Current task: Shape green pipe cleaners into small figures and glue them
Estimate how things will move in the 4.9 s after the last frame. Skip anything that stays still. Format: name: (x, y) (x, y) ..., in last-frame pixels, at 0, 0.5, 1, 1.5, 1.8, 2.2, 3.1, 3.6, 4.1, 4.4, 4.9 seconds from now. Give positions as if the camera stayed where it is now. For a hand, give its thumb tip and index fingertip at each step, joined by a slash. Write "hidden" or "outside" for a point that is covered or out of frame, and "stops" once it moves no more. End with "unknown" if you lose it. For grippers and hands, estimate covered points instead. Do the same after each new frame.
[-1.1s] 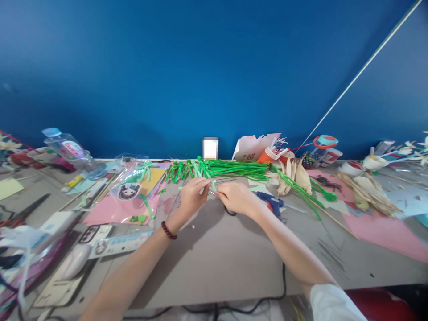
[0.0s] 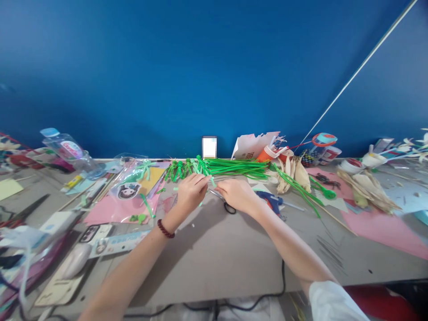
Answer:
light green pipe cleaner figure: (208, 185) (212, 200) (198, 193) (202, 196) (203, 202) (202, 197) (203, 196) (205, 196) (218, 204) (214, 204) (208, 195)
light green pipe cleaner strand: hidden hidden hidden hidden hidden hidden (222, 162) (229, 169) (260, 186) (257, 189) (243, 182)
left hand: (206, 182)/(211, 180) (218, 192)/(222, 193) (211, 180)/(214, 184) (214, 183)/(213, 186) (218, 187)/(216, 183) (212, 179)/(210, 180) (207, 179)/(204, 182) (210, 182)/(207, 185) (227, 199)/(228, 198) (225, 194)/(224, 201) (220, 200)/(220, 204)
right hand: (217, 189)/(219, 193) (227, 178)/(225, 183) (220, 183)/(215, 176) (220, 182)/(212, 179) (221, 184)/(216, 186) (220, 182)/(218, 187) (231, 198)/(231, 200) (227, 205)/(230, 201) (229, 193)/(227, 193) (229, 195)/(226, 194) (229, 199)/(226, 201)

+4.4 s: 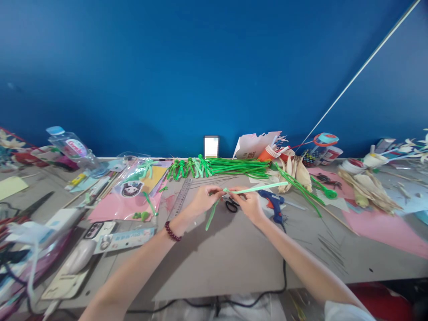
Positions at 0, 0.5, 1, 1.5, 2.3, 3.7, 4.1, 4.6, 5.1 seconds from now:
light green pipe cleaner figure: (216, 202) (211, 193) (213, 191) (219, 197) (211, 192) (200, 191) (202, 194) (205, 196) (204, 199)
light green pipe cleaner strand: (259, 187) (245, 181) (237, 189) (262, 223) (264, 188) (227, 159) (229, 161) (238, 169) (236, 174)
left hand: (227, 192)/(226, 199) (222, 198)/(222, 203) (226, 198)/(230, 199) (228, 194)/(230, 196) (227, 197)/(226, 200) (209, 181)/(211, 181) (209, 182)/(210, 184) (214, 186)/(215, 189) (214, 188)/(216, 191)
right hand: (232, 193)/(228, 192) (231, 197)/(228, 199) (234, 192)/(234, 196) (234, 199)/(234, 201) (235, 192)/(235, 195) (228, 199)/(230, 201) (222, 206)/(228, 205) (220, 206)/(229, 210) (221, 206)/(232, 212)

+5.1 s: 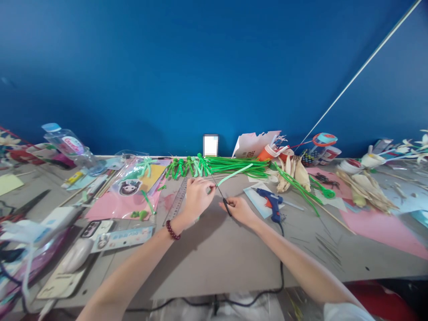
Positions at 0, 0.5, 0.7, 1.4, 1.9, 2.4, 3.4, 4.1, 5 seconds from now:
light green pipe cleaner figure: (203, 198) (201, 202) (202, 202) (208, 197) (206, 200) (208, 205) (220, 197) (221, 188) (222, 190)
light green pipe cleaner strand: (235, 173) (222, 176) (223, 174) stops
left hand: (213, 187)/(215, 190) (213, 188)/(215, 190) (214, 188)/(216, 191) (216, 183)/(217, 186) (215, 181)/(212, 184) (217, 184)/(212, 187) (210, 174)/(218, 183) (225, 192)/(223, 193) (228, 196)/(225, 199)
right hand: (220, 205)/(230, 211) (220, 206)/(232, 213) (220, 206)/(231, 214) (228, 202)/(230, 205) (227, 206)/(226, 204) (226, 207)/(226, 205) (228, 200)/(229, 198) (230, 194)/(236, 180) (231, 198)/(232, 202)

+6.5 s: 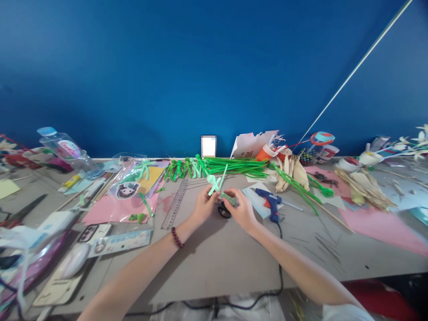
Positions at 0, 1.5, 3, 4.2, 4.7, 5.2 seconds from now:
light green pipe cleaner figure: (217, 187) (213, 186) (221, 194) (220, 194) (227, 189) (229, 193)
left hand: (221, 192)/(219, 195) (220, 191)/(219, 188) (223, 195)/(228, 195) (222, 193)/(226, 197) (224, 198)/(222, 199) (222, 199)/(222, 198)
right hand: (225, 200)/(224, 194) (227, 199)/(224, 191) (223, 198)/(220, 204) (224, 199)/(219, 204) (226, 196)/(222, 196) (227, 196)/(226, 195)

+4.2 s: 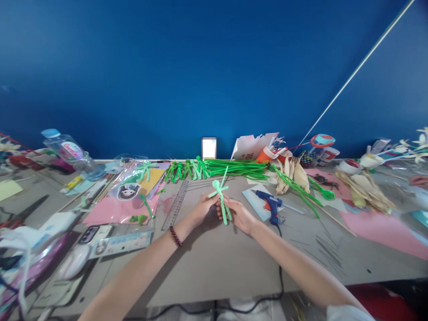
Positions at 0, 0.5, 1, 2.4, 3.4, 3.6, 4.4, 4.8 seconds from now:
left hand: (222, 194)/(226, 199) (224, 200)/(222, 201) (222, 201)/(223, 200) (222, 203)/(222, 200) (221, 202)/(221, 202) (220, 201)/(220, 203) (219, 199)/(219, 194) (218, 199)/(219, 200)
right hand: (224, 201)/(220, 206) (226, 198)/(222, 197) (227, 198)/(226, 197) (226, 198)/(226, 199) (227, 198)/(224, 198) (229, 197)/(226, 198) (228, 196)/(228, 201) (225, 199)/(223, 201)

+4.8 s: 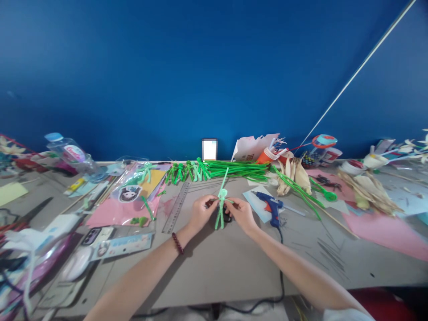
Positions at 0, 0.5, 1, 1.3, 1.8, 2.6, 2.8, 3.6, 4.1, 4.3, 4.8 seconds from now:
left hand: (219, 201)/(219, 202) (221, 200)/(219, 205) (221, 202)/(222, 205) (221, 204)/(222, 206) (224, 205)/(223, 210) (223, 203)/(222, 208) (222, 203)/(222, 208) (222, 201)/(221, 205) (223, 202)/(222, 204) stops

